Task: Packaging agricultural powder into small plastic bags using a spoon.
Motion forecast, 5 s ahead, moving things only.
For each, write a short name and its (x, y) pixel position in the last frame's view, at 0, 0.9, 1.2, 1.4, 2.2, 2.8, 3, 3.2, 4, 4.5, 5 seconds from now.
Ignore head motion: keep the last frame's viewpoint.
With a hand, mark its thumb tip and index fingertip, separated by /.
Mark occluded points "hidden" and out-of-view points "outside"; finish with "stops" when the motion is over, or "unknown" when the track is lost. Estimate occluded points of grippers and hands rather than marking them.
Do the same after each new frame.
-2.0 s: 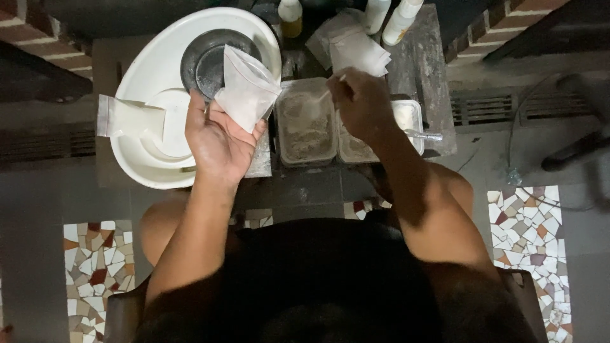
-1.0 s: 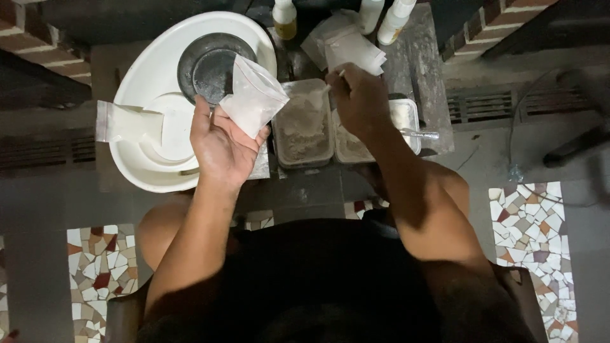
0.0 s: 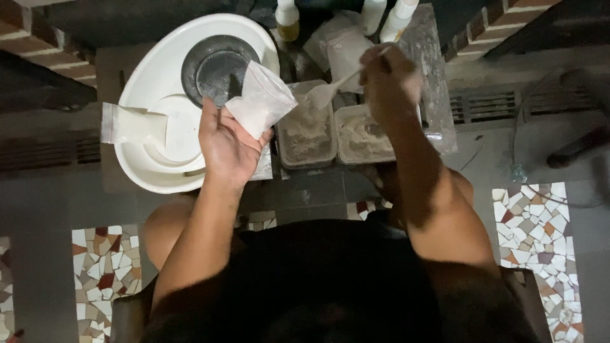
small clear zip bag of powder: (262, 100) (277, 107) (278, 111) (278, 111) (251, 99) (253, 98) (256, 99) (258, 100) (271, 107) (261, 99) (271, 105)
white plastic spoon: (336, 85) (335, 81) (306, 102) (312, 98) (324, 89) (324, 89) (327, 87) (333, 78) (330, 81) (333, 70) hidden
left hand: (207, 98)/(246, 92) (224, 98)/(262, 95) (226, 94)/(262, 99) (224, 98)/(261, 101) (199, 95)/(237, 100) (200, 97)/(238, 98) (204, 98)/(241, 91) (207, 98)/(241, 91) (226, 98)/(259, 88) (214, 100)/(245, 94) (223, 94)/(250, 94)
right hand: (366, 57)/(362, 64) (368, 57)/(361, 69) (331, 88)/(325, 90) (343, 84)/(334, 88) (335, 72)/(332, 80) (338, 71)/(335, 82) (351, 65)/(345, 75) (367, 52)/(363, 60) (356, 62)/(349, 73) (386, 61)/(374, 68) (321, 92)/(337, 74)

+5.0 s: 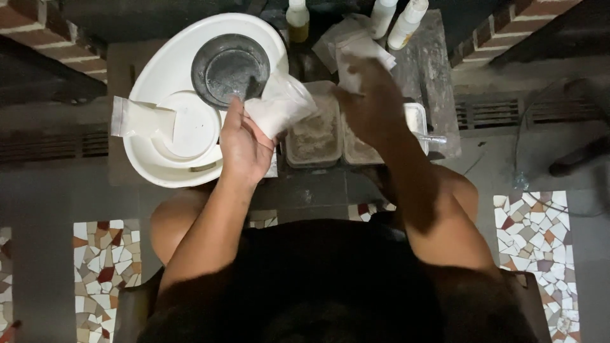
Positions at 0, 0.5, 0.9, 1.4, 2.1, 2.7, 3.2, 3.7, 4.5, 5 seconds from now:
small clear zip bag of powder: (279, 103) (294, 106) (313, 106) (302, 115) (299, 109) (292, 117) (286, 117) (266, 103) stops
white plastic spoon: hidden hidden hidden hidden hidden hidden hidden (325, 106) (330, 89) (335, 92)
left hand: (233, 91)/(260, 91) (259, 111)/(269, 108) (258, 107)/(284, 104) (269, 113)/(301, 119) (268, 90)/(277, 95) (258, 103)/(274, 109) (251, 106)/(264, 110) (231, 93)/(252, 93) stops
right hand: (329, 92)/(345, 75) (313, 99)/(320, 101) (312, 112)/(316, 99) (299, 120)/(312, 124) (306, 107)/(314, 106) (303, 132)/(310, 123) (301, 139)/(307, 130) (331, 98)/(344, 68) (339, 80)/(342, 77) (340, 80)/(343, 83)

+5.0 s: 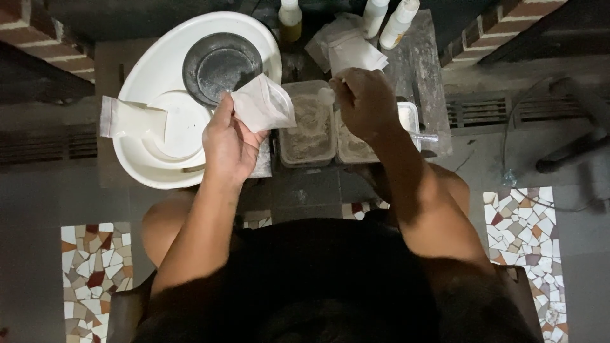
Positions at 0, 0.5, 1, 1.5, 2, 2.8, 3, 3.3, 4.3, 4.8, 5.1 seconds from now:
small clear zip bag of powder: (263, 104) (264, 104) (264, 105) (269, 107) (279, 107) (272, 101) (273, 105) (272, 104) stops
white plastic spoon: (329, 92) (332, 97) (336, 92) (348, 79) (340, 78) (347, 66) (333, 88) (320, 101) (323, 102) stops
left hand: (225, 95)/(248, 96) (225, 95)/(249, 95) (227, 93)/(249, 92) (232, 96)/(251, 92) (243, 101)/(258, 99) (231, 98)/(255, 93) (233, 96)/(258, 92) (233, 97)/(259, 90) stops
right hand: (334, 81)/(337, 84) (337, 79)/(342, 83) (347, 72)/(349, 78) (389, 47)/(384, 63) (392, 50)/(389, 62) (406, 46)/(397, 52) (363, 68)/(357, 67) (329, 90)/(329, 90) (329, 88)/(328, 90) (329, 90)/(329, 99) (343, 78)/(341, 87)

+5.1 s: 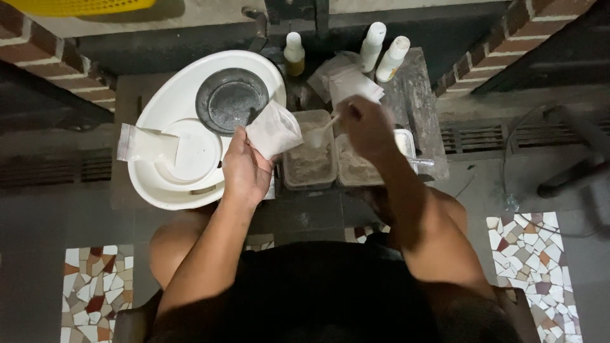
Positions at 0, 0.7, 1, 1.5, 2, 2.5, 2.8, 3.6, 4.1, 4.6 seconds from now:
small clear zip bag of powder: (274, 130) (278, 131) (283, 132) (259, 121) (262, 123) (264, 124) (273, 127) (272, 127) (266, 126) (266, 125)
white plastic spoon: (326, 128) (335, 104) (315, 121) (332, 116) (328, 117) (335, 110) (350, 97) (344, 100) (328, 117) (328, 116)
left hand: (236, 126)/(261, 118) (240, 130)/(262, 127) (244, 127)/(266, 125) (223, 123)/(248, 119) (224, 125)/(249, 123) (225, 125)/(251, 123) (234, 126)/(258, 125) (233, 125)/(257, 120) (227, 126)/(253, 125) (227, 125)/(252, 125)
right hand: (342, 108)/(340, 116) (381, 80)/(373, 88) (337, 109)/(332, 112) (348, 103)/(343, 106) (334, 108)/(335, 104) (361, 91)/(354, 95) (394, 71)/(384, 79) (387, 90)/(388, 88) (334, 108)/(334, 107) (335, 108)/(336, 105)

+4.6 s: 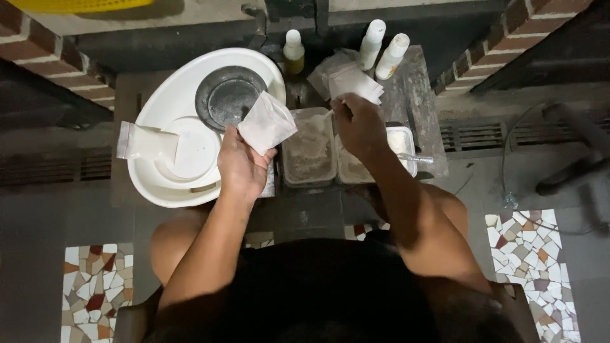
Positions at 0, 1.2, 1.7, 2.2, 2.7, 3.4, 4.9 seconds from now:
small clear zip bag of powder: (267, 123) (269, 124) (278, 129) (283, 129) (254, 119) (253, 136) (288, 131)
white plastic spoon: (328, 114) (343, 102) (337, 104) (307, 122) (332, 105) (329, 119) (323, 116)
left hand: (228, 123)/(252, 123) (228, 122)/(256, 121) (238, 126)/(263, 122) (250, 125)/(274, 126) (236, 124)/(260, 125) (243, 127)/(259, 133) (258, 120)/(272, 127)
right hand: (335, 106)/(336, 103) (380, 81)/(367, 85) (388, 76)/(377, 87) (324, 120)/(319, 108) (363, 93)/(353, 93) (333, 111)/(333, 110) (349, 109)/(334, 114)

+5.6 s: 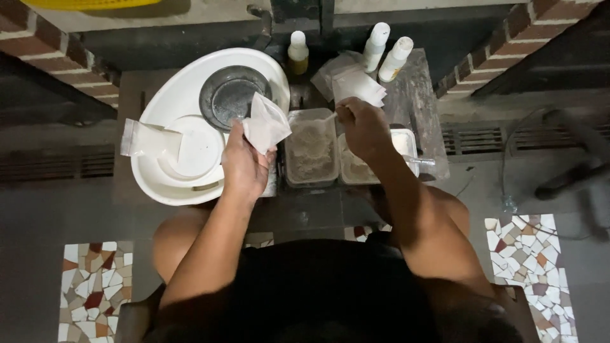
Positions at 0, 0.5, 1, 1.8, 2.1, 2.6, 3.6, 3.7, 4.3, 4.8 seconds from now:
small clear zip bag of powder: (266, 123) (268, 125) (267, 124) (269, 126) (279, 130) (290, 130) (272, 126) (275, 126) (299, 133) (301, 135)
white plastic spoon: (330, 117) (334, 117) (328, 116) (338, 114) (365, 107) (348, 116) (329, 126) stops
left hand: (233, 120)/(259, 125) (236, 122)/(260, 127) (237, 122)/(261, 128) (240, 125)/(263, 130) (250, 127)/(268, 131) (255, 121)/(276, 125) (240, 120)/(268, 122) (243, 119)/(270, 120) (261, 128)/(289, 135) (286, 130)/(303, 144)
right hand: (339, 109)/(339, 106) (335, 110)/(337, 112) (334, 108)/(332, 106) (363, 96)/(355, 98) (407, 80)/(390, 87) (368, 94)/(357, 102) (331, 118)/(337, 112) (330, 114)/(343, 100) (306, 138)/(311, 140) (308, 135)/(315, 139)

